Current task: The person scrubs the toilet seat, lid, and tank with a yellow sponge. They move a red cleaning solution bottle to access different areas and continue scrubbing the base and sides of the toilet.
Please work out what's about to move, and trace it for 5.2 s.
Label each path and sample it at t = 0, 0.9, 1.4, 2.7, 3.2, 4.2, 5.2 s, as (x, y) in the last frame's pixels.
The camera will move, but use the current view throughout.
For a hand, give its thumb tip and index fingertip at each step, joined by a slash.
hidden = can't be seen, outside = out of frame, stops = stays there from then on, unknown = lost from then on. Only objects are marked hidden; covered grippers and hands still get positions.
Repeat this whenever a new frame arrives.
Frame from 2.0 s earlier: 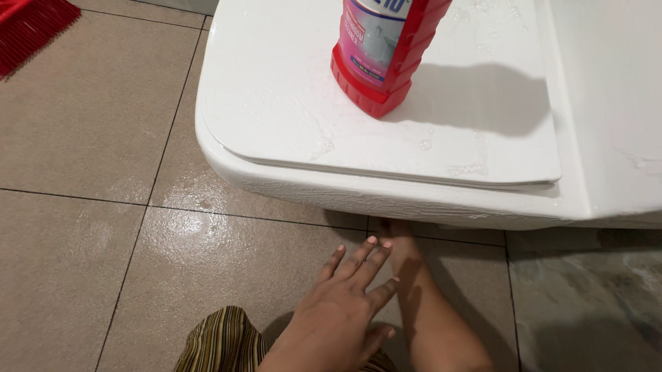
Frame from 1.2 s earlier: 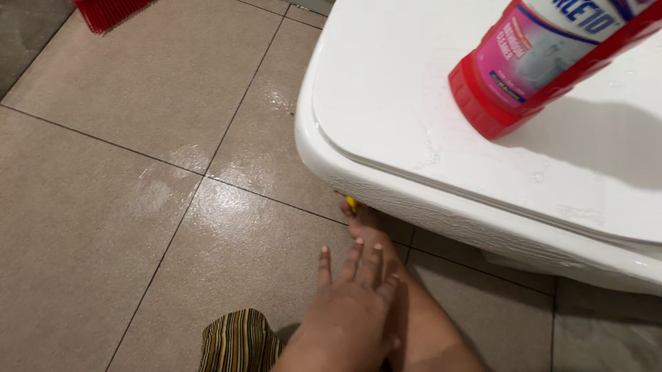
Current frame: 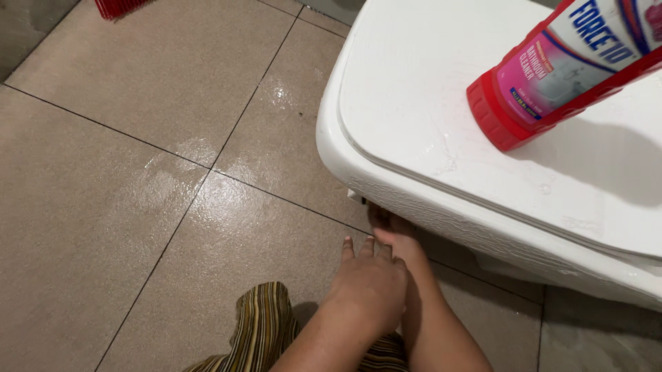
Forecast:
yellow scrubber with black pad: (365, 200) (367, 201) (487, 271) (471, 253) (455, 251) (462, 251) hidden
left hand: (392, 306)/(391, 259) (355, 257)/(344, 238) (391, 289)/(409, 265) (392, 286)/(419, 252) (359, 288)/(382, 252) (374, 282)/(400, 245) (372, 264)/(412, 234)
right hand: (387, 203)/(381, 201) (362, 224)/(356, 215) (481, 275)/(480, 268) (508, 228)/(497, 227) (419, 225)/(413, 224) (449, 228)/(439, 222) (497, 252)/(488, 246)

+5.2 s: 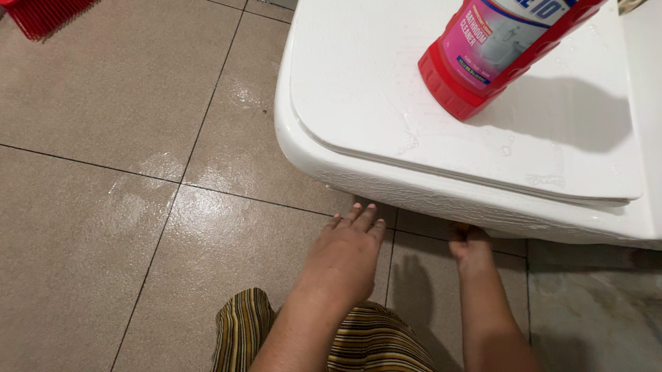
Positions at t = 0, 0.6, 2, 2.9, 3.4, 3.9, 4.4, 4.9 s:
yellow scrubber with black pad: hidden (364, 205) (449, 228) (488, 235) (364, 211) (536, 263) (353, 192) (558, 241)
left hand: (345, 253)/(381, 217) (346, 260)/(376, 223) (320, 251)/(330, 235) (354, 258)/(374, 240) (339, 258)/(365, 248) (377, 239)/(412, 224) (300, 165)/(320, 171) (460, 233)/(474, 232)
right hand: (475, 217)/(466, 213) (394, 196)/(386, 197) (443, 224)/(439, 224) (476, 227)/(476, 220) (365, 218)/(358, 215) (525, 280)/(548, 272) (341, 234)/(353, 202) (551, 280)/(587, 261)

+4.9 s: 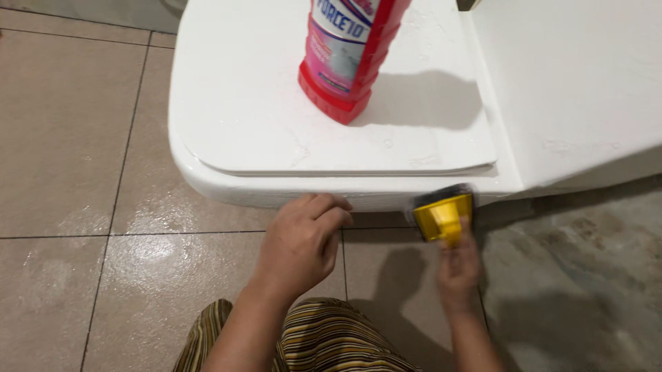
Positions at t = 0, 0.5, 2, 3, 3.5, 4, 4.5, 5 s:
yellow scrubber with black pad: (443, 212) (464, 223) (454, 225) (215, 198) (196, 166) (185, 157) (179, 145) (194, 126)
left hand: (334, 227)/(343, 223) (360, 238)/(373, 237) (352, 254)/(364, 246) (173, 277)/(183, 257) (79, 181)/(87, 160) (133, 196)/(133, 168) (115, 199)/(112, 170) (146, 202)/(126, 150)
right hand: (446, 246)/(463, 224) (459, 241)/(476, 227) (457, 246)/(463, 219) (218, 231)/(179, 211) (209, 196)/(179, 163) (179, 178)/(174, 143) (172, 155)/(158, 148) (186, 160)/(200, 149)

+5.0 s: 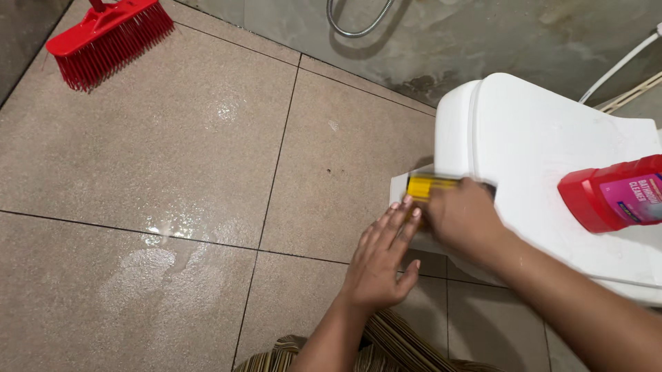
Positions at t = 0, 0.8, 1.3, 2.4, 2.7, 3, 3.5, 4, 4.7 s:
yellow scrubber with black pad: (445, 190) (419, 204) (421, 186) (395, 200) (402, 219) (416, 175) (390, 214) (401, 183) (417, 172)
left hand: (414, 262)/(414, 211) (379, 246)/(391, 194) (367, 247)/(375, 200) (352, 254)/(366, 215) (365, 247)/(380, 212) (373, 250)/(386, 213) (377, 249)/(387, 214) (377, 255)/(388, 220) (384, 253)/(396, 215)
right hand: (430, 220)/(440, 211) (411, 247)/(399, 231) (390, 210)/(399, 189) (372, 206)/(385, 196) (375, 229)/(381, 223) (394, 173)/(397, 184) (369, 223)/(380, 217) (387, 200)/(386, 182) (399, 175)/(402, 188)

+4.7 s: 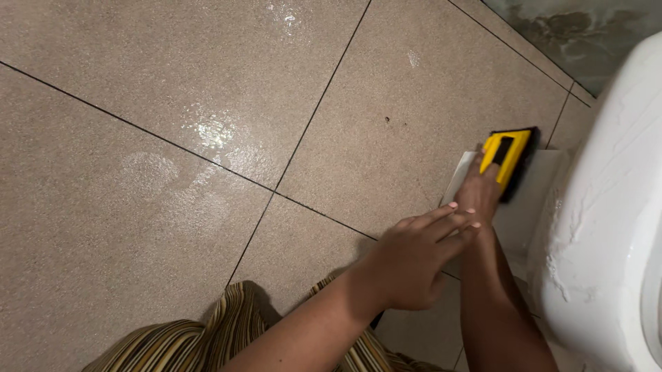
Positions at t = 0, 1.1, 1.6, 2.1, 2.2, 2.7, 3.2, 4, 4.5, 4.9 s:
yellow scrubber with black pad: (510, 161) (487, 208) (477, 211) (479, 153) (464, 162) (500, 212) (522, 198) (544, 218) (573, 212) (641, 156)
left hand: (436, 274)/(475, 227) (437, 280)/(482, 244) (447, 281)/(481, 236) (437, 266)/(473, 217) (442, 262)/(476, 214) (468, 257)/(493, 205) (481, 233)/(492, 186) (467, 312)/(476, 280) (465, 330)/(488, 279) (452, 331)/(507, 263)
right hand: (482, 158)/(475, 175) (439, 233)/(458, 212) (461, 208)/(448, 215) (452, 152)/(463, 155) (438, 173)/(451, 160) (443, 228)/(467, 202) (451, 216)/(464, 178) (519, 218)/(517, 213) (505, 240)/(506, 226) (582, 167)/(570, 136)

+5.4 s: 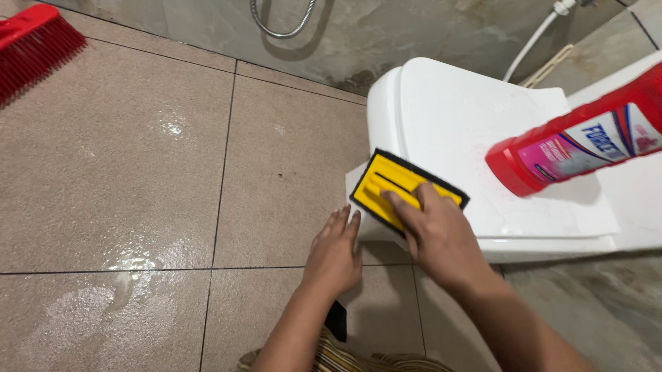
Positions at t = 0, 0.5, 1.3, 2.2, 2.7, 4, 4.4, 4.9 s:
yellow scrubber with black pad: (409, 196) (435, 228) (409, 237) (291, 248) (291, 241) (344, 184) (333, 176) (359, 238)
left hand: (357, 247)/(356, 213) (356, 237)/(352, 201) (312, 249)/(336, 199) (264, 176)/(277, 137) (281, 154)/(300, 140) (278, 170)/(292, 156) (287, 180)/(301, 166) (297, 183)/(314, 173)
right hand: (407, 220)/(387, 192) (439, 260)/(422, 238) (402, 267)/(403, 252) (282, 254)/(275, 235) (293, 253)/(289, 242) (335, 179)/(322, 174) (320, 173)/(313, 167) (351, 234)/(342, 227)

